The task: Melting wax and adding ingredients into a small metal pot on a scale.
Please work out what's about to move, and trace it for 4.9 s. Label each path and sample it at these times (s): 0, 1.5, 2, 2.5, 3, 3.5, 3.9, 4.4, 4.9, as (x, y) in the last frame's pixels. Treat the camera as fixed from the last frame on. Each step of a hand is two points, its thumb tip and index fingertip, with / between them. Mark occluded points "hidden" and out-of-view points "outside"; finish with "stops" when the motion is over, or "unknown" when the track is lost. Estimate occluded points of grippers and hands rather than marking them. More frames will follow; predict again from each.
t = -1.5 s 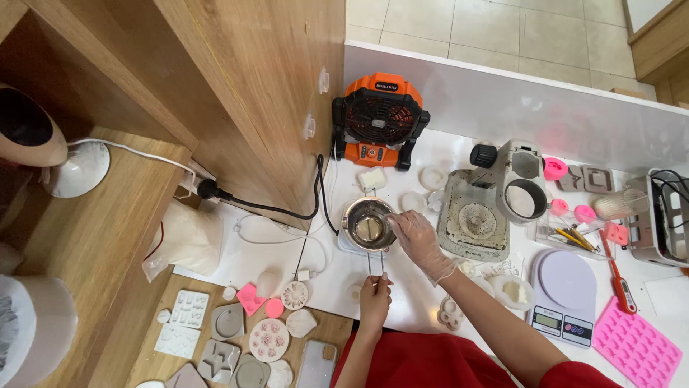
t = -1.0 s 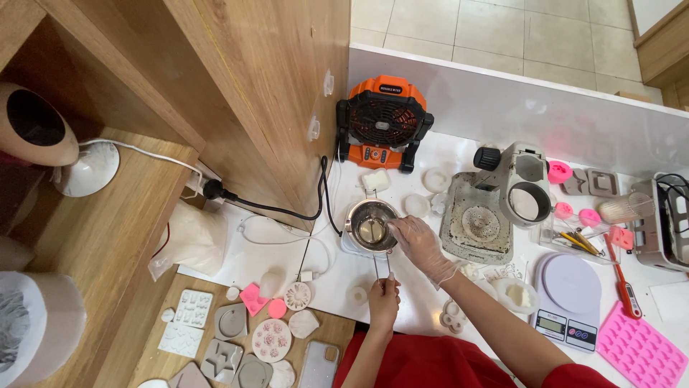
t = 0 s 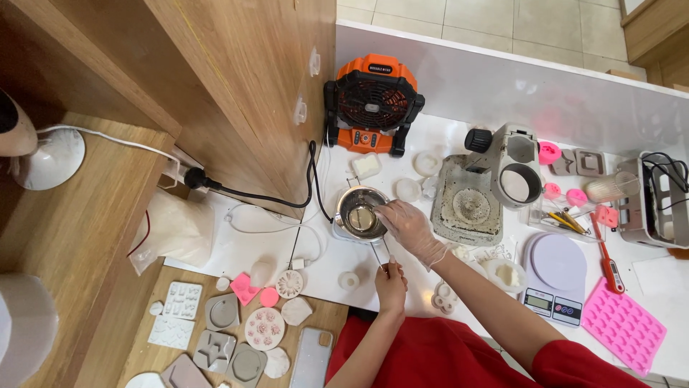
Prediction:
thin gold stirring spoon: (372, 210) (371, 212) (374, 210) (381, 201) (385, 204) (393, 195) (395, 194) (388, 197) (385, 198)
left hand: (391, 258)/(400, 269) (391, 259)/(400, 271) (385, 260)/(391, 273) (345, 257)/(329, 246) (292, 217)/(295, 214) (303, 210)/(308, 205) (304, 210)/(311, 207) stops
right hand: (379, 214)/(378, 208) (378, 218)/(377, 212) (380, 216)/(380, 209) (387, 202)/(382, 202) (395, 198)/(387, 203) (396, 185)/(392, 199) (396, 182)/(397, 195) (385, 187)/(389, 201) (382, 186)/(386, 199)

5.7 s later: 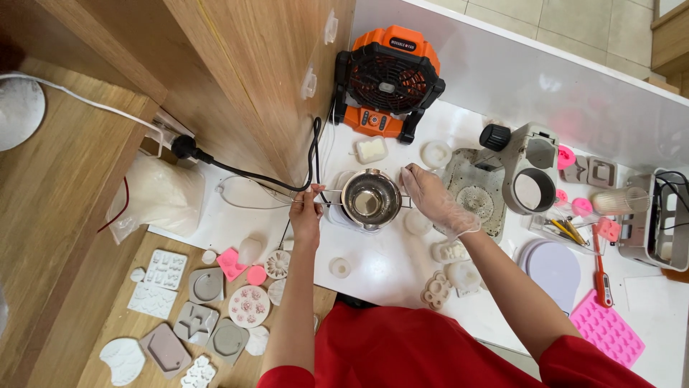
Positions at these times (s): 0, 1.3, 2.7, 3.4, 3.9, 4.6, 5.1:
thin gold stirring spoon: (403, 185) (403, 192) (400, 201) (395, 206) stops
right hand: (403, 170)/(403, 186) (407, 179)/(402, 195) (413, 184)/(402, 199) (413, 186)/(402, 199) (411, 190)/(400, 198) (414, 193)/(400, 201) (409, 196)/(398, 206)

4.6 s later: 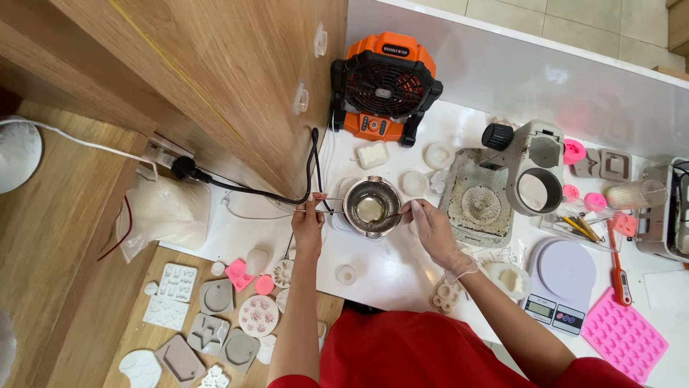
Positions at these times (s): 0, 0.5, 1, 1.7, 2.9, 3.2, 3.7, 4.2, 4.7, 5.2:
thin gold stirring spoon: (392, 217) (394, 218) (393, 216) (387, 218) (385, 224) stops
right hand: (414, 203)/(401, 211) (409, 205)/(398, 216) (407, 208)/(403, 218) (401, 212)/(396, 217) (387, 222)/(386, 222) (388, 223)/(387, 225) (386, 220)/(385, 220) (382, 222)/(382, 223) stops

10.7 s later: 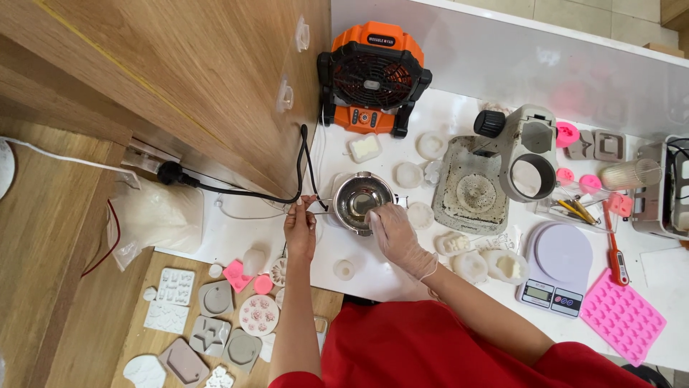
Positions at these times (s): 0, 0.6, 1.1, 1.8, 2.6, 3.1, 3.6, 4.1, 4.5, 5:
thin gold stirring spoon: (369, 216) (370, 220) (371, 214) (382, 218) (396, 196) (395, 197) (392, 190) stops
left hand: (298, 200)/(307, 198) (298, 199)/(308, 198) (298, 200)/(306, 199) (297, 200)/(307, 198) (312, 232)/(318, 226) (338, 236)/(337, 236) (363, 246)/(371, 251) (361, 246)/(367, 252) stops
right hand: (371, 213)/(368, 222) (371, 217)/(369, 226) (373, 213)/(376, 221) (384, 215)/(384, 224) (410, 189)/(397, 194) (411, 194)/(399, 196) (392, 190)/(388, 189) stops

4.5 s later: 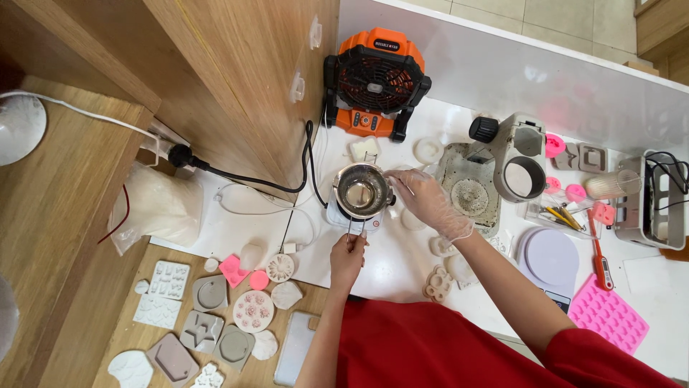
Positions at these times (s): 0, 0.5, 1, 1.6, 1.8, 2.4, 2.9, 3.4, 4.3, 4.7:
thin gold stirring spoon: (401, 183) (395, 184) (373, 178) (376, 169) (376, 181) (395, 178) (387, 180) (381, 183) stops
right hand: (392, 180)/(388, 178) (393, 183)/(390, 179) (382, 178)/(379, 175) (387, 162)/(392, 162) (391, 172)/(390, 169) (398, 184)/(395, 178) (400, 174)/(394, 174) stops

